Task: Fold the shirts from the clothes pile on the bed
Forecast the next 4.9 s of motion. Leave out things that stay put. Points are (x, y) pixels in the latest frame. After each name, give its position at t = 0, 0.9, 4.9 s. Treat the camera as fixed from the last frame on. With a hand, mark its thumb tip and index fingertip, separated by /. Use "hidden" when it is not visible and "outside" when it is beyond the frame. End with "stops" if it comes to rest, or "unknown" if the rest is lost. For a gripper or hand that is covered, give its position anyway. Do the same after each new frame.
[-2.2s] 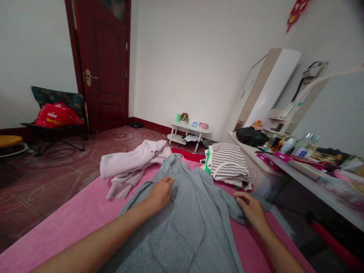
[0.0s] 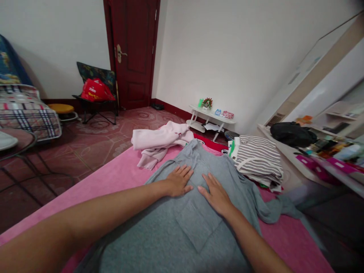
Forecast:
gray long-sleeve shirt with black lettering: (191, 209) (200, 214) (213, 208)
left hand: (193, 189)/(194, 173) (134, 256)/(133, 251) (205, 174)/(204, 166)
right hand: (200, 187)/(203, 176) (224, 144)/(223, 142) (306, 208)/(308, 213)

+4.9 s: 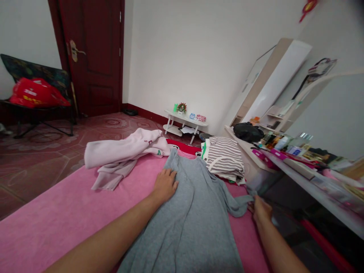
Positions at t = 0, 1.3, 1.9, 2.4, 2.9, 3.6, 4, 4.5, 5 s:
gray long-sleeve shirt with black lettering: (188, 216) (177, 250) (175, 228) (174, 221) (173, 209) (169, 227) (165, 242) (168, 229) (169, 252)
left hand: (178, 181)/(178, 173) (185, 181)/(189, 181) (203, 135)/(205, 140) (157, 156)/(160, 157) (176, 184)/(179, 175) (170, 179)/(170, 166) (158, 168)/(159, 168) (149, 164)/(149, 164) (161, 193)/(160, 204)

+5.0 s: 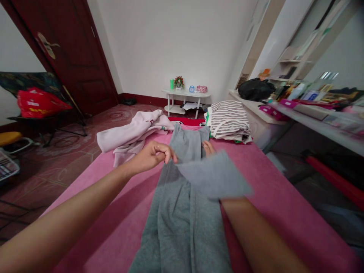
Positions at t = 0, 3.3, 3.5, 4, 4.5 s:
gray long-sleeve shirt with black lettering: (185, 197) (183, 189) (185, 189) (189, 172) (189, 171)
left hand: (167, 156)/(167, 164) (160, 201)/(166, 206) (163, 167)/(168, 178) (176, 146)/(176, 142) unknown
right hand: (204, 144)/(202, 140) (216, 214)/(205, 206) (214, 177)/(209, 180) (209, 148)/(210, 141) (204, 133)/(206, 132)

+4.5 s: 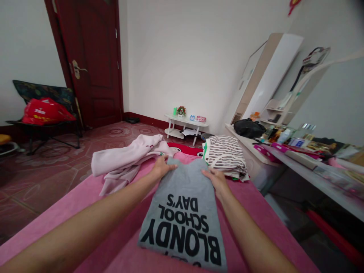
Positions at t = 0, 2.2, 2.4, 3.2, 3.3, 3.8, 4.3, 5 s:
gray long-sleeve shirt with black lettering: (185, 212) (199, 207) (206, 181) (224, 151) (225, 149) (227, 152) stops
right hand: (203, 167)/(204, 166) (203, 187)/(203, 174) (215, 172)/(217, 159) unknown

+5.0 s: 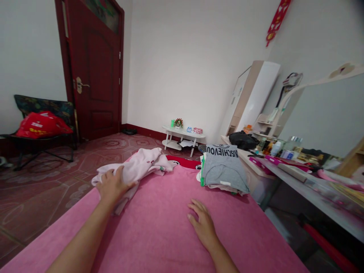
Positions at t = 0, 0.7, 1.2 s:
light pink sweatshirt: (134, 171) (171, 196) (196, 216)
left hand: (133, 179)/(122, 167) (165, 164)/(178, 163) (164, 183)/(161, 176)
right hand: (191, 215)/(188, 206) (205, 202)/(200, 197) (233, 192)/(217, 193)

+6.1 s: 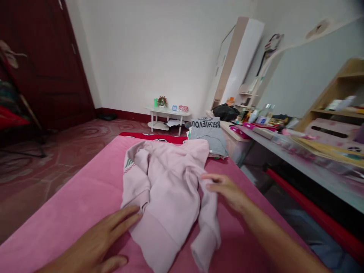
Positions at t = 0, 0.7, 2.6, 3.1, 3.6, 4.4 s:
light pink sweatshirt: (169, 186) (175, 179) (177, 184) (180, 188) (178, 209) (173, 195)
left hand: (122, 258)/(140, 215) (132, 214)/(146, 188) (95, 179)/(105, 165) (123, 219)/(132, 222) unknown
right hand: (208, 186)/(203, 176) (182, 227)/(162, 219) unknown

